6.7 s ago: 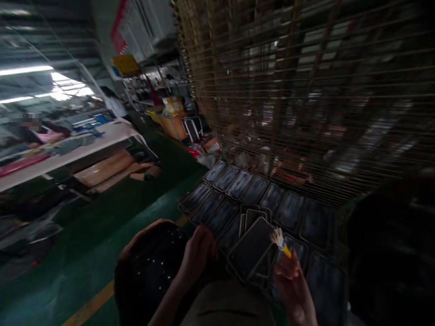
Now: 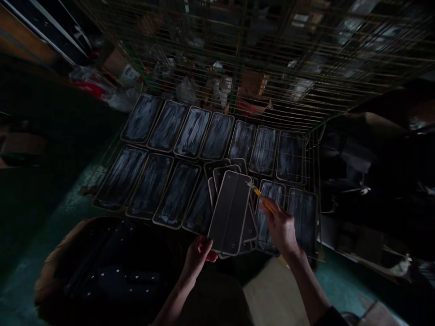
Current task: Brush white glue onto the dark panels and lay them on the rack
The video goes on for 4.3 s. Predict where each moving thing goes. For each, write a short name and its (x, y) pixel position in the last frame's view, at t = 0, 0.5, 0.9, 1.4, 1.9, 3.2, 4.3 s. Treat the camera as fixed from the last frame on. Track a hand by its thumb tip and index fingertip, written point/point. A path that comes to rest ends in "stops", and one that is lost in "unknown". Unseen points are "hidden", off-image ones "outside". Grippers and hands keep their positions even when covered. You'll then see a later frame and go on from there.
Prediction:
yellow-handled glue brush: (263, 198) (252, 204) (238, 262) (252, 197) (233, 231) (221, 255) (250, 209)
right hand: (264, 208)/(260, 198) (253, 213)/(249, 204) (245, 277)/(235, 263) (254, 205)/(250, 198) (238, 242)/(231, 231) (224, 263)/(217, 252) (254, 222)/(249, 214)

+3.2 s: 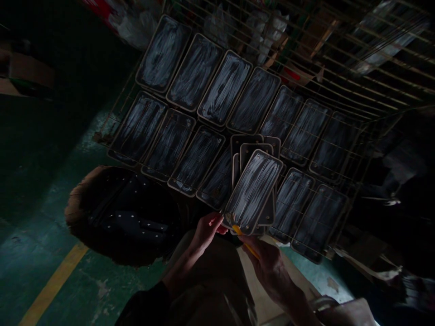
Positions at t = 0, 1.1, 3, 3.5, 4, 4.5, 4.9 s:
yellow-handled glue brush: (244, 241) (284, 202) (292, 198) (298, 204) (304, 209) (306, 214) (296, 179)
dark panel with tan trim: (254, 191) (255, 193) hidden hidden (128, 127) stops
right hand: (246, 250)/(239, 238) (287, 218)/(282, 208) (253, 199)/(269, 190) unknown

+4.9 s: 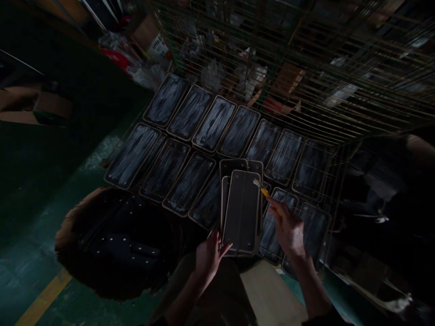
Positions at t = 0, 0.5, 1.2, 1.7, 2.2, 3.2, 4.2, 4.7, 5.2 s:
yellow-handled glue brush: (268, 198) (259, 213) (258, 208) (250, 213) (242, 244) (249, 193) (259, 235) (255, 255) (264, 223)
right hand: (270, 210)/(266, 199) (262, 226)/(258, 217) (267, 215)/(261, 209) (253, 225)/(248, 217) (248, 242)/(243, 241) (253, 203)/(249, 196) (269, 242)/(263, 236) (260, 265)/(255, 256) (272, 231)/(267, 227)

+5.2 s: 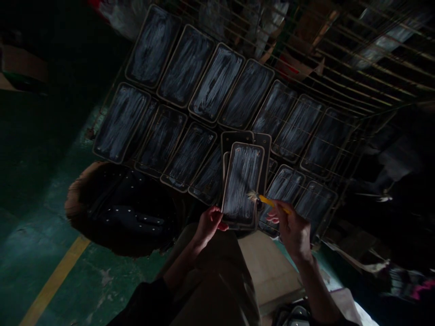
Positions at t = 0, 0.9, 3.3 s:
yellow-handled glue brush: (268, 202) (265, 173) (275, 215)
dark panel with tan trim: (243, 185) (243, 187) (149, 139)
left hand: (225, 212)/(223, 214) (225, 212)/(224, 212) (134, 175)/(134, 177)
right hand: (278, 211)/(272, 206) (270, 181)/(265, 175) (294, 232)/(286, 228)

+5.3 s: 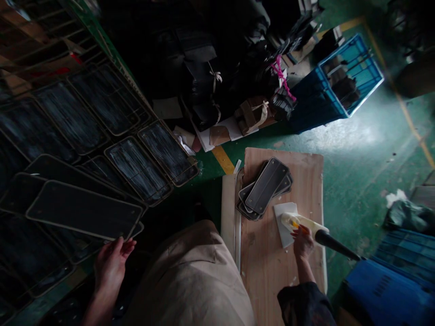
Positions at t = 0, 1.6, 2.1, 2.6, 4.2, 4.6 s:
yellow-handled glue brush: hidden hidden hidden (170, 184) hidden (14, 201)
dark panel with tan trim: (85, 210) (82, 210) (85, 212) (70, 218) (46, 223) (41, 225)
left hand: (127, 238)/(123, 240) (124, 238)/(122, 240) (116, 238)/(115, 240) (86, 248)/(98, 245) (84, 247)/(101, 248) (80, 247)/(99, 249)

